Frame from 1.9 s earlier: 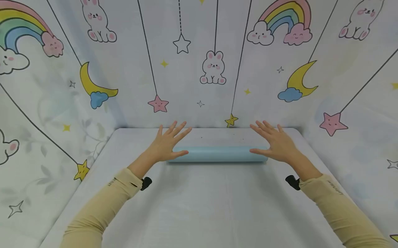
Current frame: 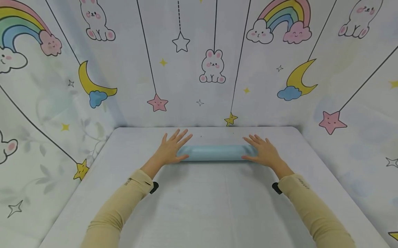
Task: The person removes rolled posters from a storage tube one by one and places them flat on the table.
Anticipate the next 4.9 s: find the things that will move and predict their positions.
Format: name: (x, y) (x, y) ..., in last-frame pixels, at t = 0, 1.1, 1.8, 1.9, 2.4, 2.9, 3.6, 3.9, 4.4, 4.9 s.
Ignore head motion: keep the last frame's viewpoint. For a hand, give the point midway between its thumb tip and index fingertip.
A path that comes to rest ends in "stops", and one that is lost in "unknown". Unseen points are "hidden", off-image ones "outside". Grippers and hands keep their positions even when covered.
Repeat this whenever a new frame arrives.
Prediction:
light blue storage tube: (215, 153) (215, 153) (217, 153) (216, 154) (217, 154) (219, 157) (227, 162) (231, 163) stops
right hand: (245, 148) (245, 153) (246, 153) (246, 153) (246, 153) (248, 157) (257, 162) (261, 164) stops

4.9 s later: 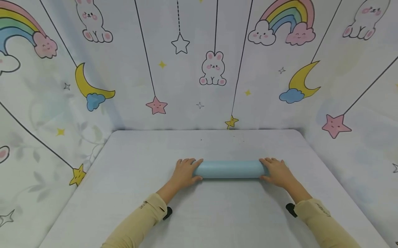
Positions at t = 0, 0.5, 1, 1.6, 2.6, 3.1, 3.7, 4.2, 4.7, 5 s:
right hand: (262, 169) (251, 169) (238, 170) (228, 170) stops

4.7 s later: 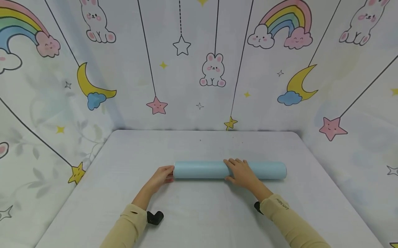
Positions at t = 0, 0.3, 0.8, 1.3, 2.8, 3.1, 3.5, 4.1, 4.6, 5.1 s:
light blue storage tube: (230, 170) (230, 170) (235, 170) (241, 171) (263, 171) (265, 171) (270, 172) stops
white-backed printed poster: hidden (173, 170) (174, 170) (177, 170) (190, 169) stops
left hand: (175, 168) (175, 168) (173, 167) (172, 167) (166, 166) (164, 166) (162, 166) (162, 165) (179, 162) (191, 168)

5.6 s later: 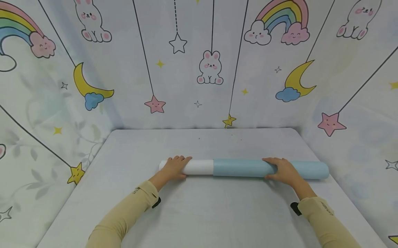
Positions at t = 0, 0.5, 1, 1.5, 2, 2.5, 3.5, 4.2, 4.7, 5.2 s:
light blue storage tube: (271, 169) (271, 169) (273, 169) (278, 170) (278, 164) (279, 155) (283, 148) stops
white-backed printed poster: (188, 167) (188, 167) (182, 168) (179, 169) (179, 170) (180, 170) (179, 169) (185, 169) (189, 170) (192, 171)
left hand: (190, 168) (188, 170) (182, 170) (179, 170) (179, 170) (179, 171) (180, 170) (185, 171) (188, 170) (191, 171)
right hand: (266, 169) (267, 169) (270, 169) (275, 170) (274, 163) (275, 153) (280, 146) (268, 150) (256, 154) (239, 159)

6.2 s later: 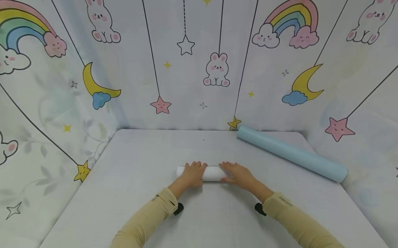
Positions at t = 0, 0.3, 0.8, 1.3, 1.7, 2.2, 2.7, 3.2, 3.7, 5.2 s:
white-backed printed poster: (207, 174) (209, 174) (210, 174) (210, 174) (211, 177) (212, 180) (211, 180) (209, 180) (208, 182) (207, 183)
left hand: (205, 174) (207, 175) (207, 174) (205, 178) (208, 184) (214, 193) (212, 193) (209, 191) (203, 181) (202, 184)
right hand: (221, 173) (219, 174) (220, 174) (221, 170) (220, 168) (213, 169) (212, 169) (212, 170) (210, 172) (200, 184)

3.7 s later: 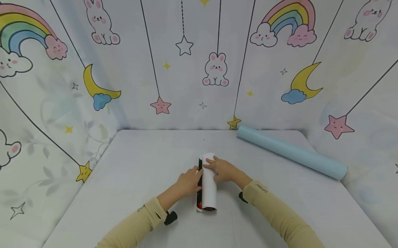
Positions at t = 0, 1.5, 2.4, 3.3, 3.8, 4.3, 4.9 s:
white-backed printed poster: (208, 181) (207, 182) (213, 184) (215, 182) (202, 177) (196, 177) (190, 177)
left hand: (203, 180) (202, 183) (201, 183) (189, 180) (179, 177) unknown
right hand: (210, 171) (200, 183) (217, 184) (238, 182) (258, 182) (254, 180) (231, 176)

